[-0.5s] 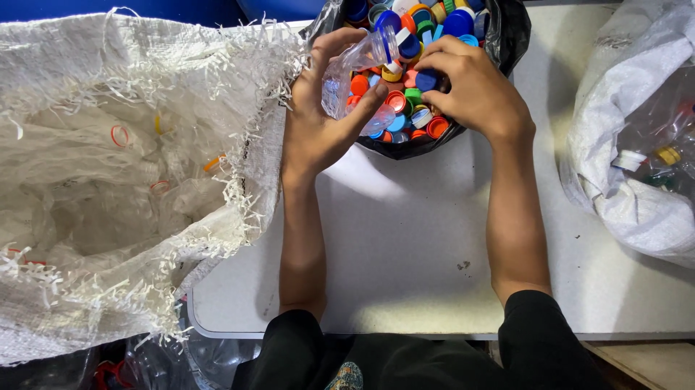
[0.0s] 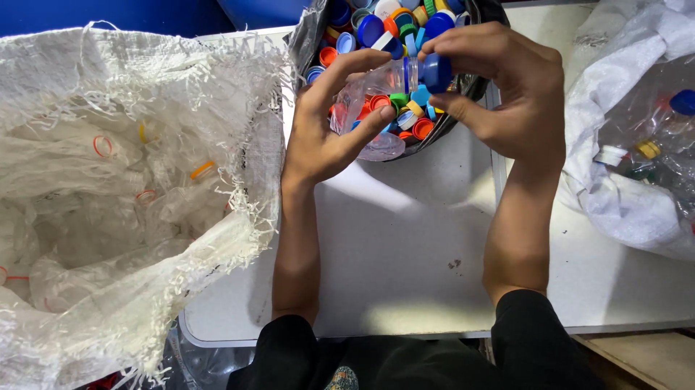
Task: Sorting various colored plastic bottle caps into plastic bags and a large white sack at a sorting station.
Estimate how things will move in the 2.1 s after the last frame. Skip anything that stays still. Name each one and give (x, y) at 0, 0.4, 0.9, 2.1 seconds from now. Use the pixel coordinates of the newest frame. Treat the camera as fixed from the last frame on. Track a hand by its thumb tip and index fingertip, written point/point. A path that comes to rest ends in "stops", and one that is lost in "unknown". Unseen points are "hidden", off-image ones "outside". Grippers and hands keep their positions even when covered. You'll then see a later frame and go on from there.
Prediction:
clear plastic bottle: (369, 104) (379, 114) (394, 107) (443, 131)
dark blue bottle cap: (435, 71) (429, 88) (424, 73) hidden
left hand: (394, 113)/(381, 58) (408, 129)/(400, 74) (397, 119)/(405, 68) (456, 171)/(444, 72)
right hand: (433, 96)/(443, 48) (420, 113)/(433, 68) (410, 97)/(428, 54) (474, 58)/(482, 74)

